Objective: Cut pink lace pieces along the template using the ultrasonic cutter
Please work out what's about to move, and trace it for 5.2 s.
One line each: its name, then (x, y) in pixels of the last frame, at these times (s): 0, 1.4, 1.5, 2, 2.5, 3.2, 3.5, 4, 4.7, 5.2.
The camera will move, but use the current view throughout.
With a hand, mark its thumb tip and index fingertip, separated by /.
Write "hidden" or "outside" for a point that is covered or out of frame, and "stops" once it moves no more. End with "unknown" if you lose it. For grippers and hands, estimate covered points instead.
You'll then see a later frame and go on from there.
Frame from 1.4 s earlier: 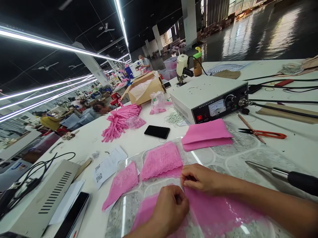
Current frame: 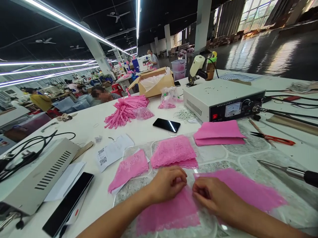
pink lace piece on template: (169, 212) (172, 208) (171, 209) (169, 212) (174, 205) (166, 189) stops
pink lace piece on template: (243, 190) (243, 190) (243, 190) (243, 190) (243, 190) (227, 193) (229, 192) (233, 192) (239, 194) (254, 189)
left hand: (182, 184)/(187, 187) (177, 183)/(184, 184) (176, 183)/(183, 185) (177, 184)/(181, 177) (159, 220)/(168, 213) (206, 210)/(212, 200) (209, 208)/(216, 202) (220, 215)/(224, 208) (237, 223)/(241, 216) (256, 207)/(262, 199)
right hand: (196, 195)/(199, 200) (197, 200)/(202, 203) (197, 201)/(201, 204) (196, 201)/(203, 208) (207, 206)/(217, 222) (280, 195)/(269, 191) (280, 190)/(274, 195) (284, 189)/(279, 193) (287, 188)/(278, 187) outside/(290, 191)

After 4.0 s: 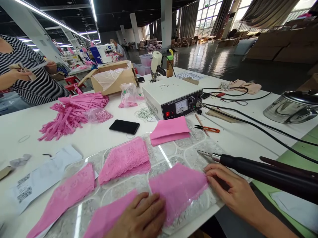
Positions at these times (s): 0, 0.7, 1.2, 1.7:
pink lace piece on template: (179, 188) (181, 190) (192, 182) (195, 180)
left hand: (162, 223)/(167, 212) (173, 229)/(178, 216) (191, 201)/(196, 190) (193, 195)/(200, 184)
right hand: (209, 177)/(206, 181) (210, 175)/(206, 175) (229, 183)/(212, 178) unknown

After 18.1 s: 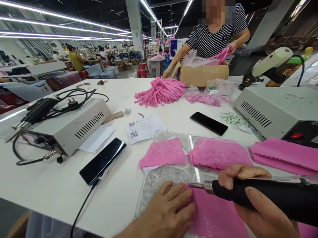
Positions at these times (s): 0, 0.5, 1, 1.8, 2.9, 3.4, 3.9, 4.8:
black ultrasonic cutter handpiece: (266, 197) (262, 194) (262, 193) (246, 199) (244, 206) (238, 216) (259, 210) (298, 201)
pink lace piece on template: (214, 215) (212, 214) (211, 215) (205, 219) (201, 219) (196, 220) (217, 212) (217, 212)
left hand: (196, 217)/(198, 206) (195, 217)/(196, 205) (193, 230)/(191, 208) outside/(183, 218) outside/(181, 225) outside/(175, 228) (184, 214)/(189, 209) (201, 211)/(204, 200)
right hand: (242, 183)/(244, 181) (236, 181)/(239, 178) (242, 181)/(243, 180) (236, 190)/(235, 190) (235, 202)/(231, 197) (233, 217)/(225, 204) unknown

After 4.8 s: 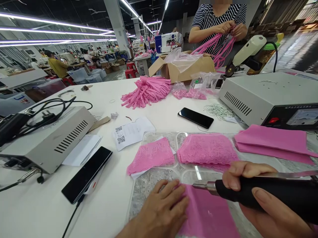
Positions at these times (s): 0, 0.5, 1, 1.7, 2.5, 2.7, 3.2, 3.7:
black ultrasonic cutter handpiece: (268, 194) (269, 195) (303, 197) (317, 193) outside outside outside outside
left hand: (188, 212)/(191, 200) (188, 212)/(191, 199) (187, 210)/(190, 199) (186, 208)/(189, 198) (218, 212)/(220, 207) (231, 211)/(228, 201) (230, 211)/(228, 198) (230, 212)/(230, 200)
right hand: (249, 182)/(248, 179) (244, 183)/(243, 184) (282, 184)/(281, 184) (280, 179)/(274, 177) outside outside/(317, 182) outside/(317, 180) (315, 181)/(312, 177)

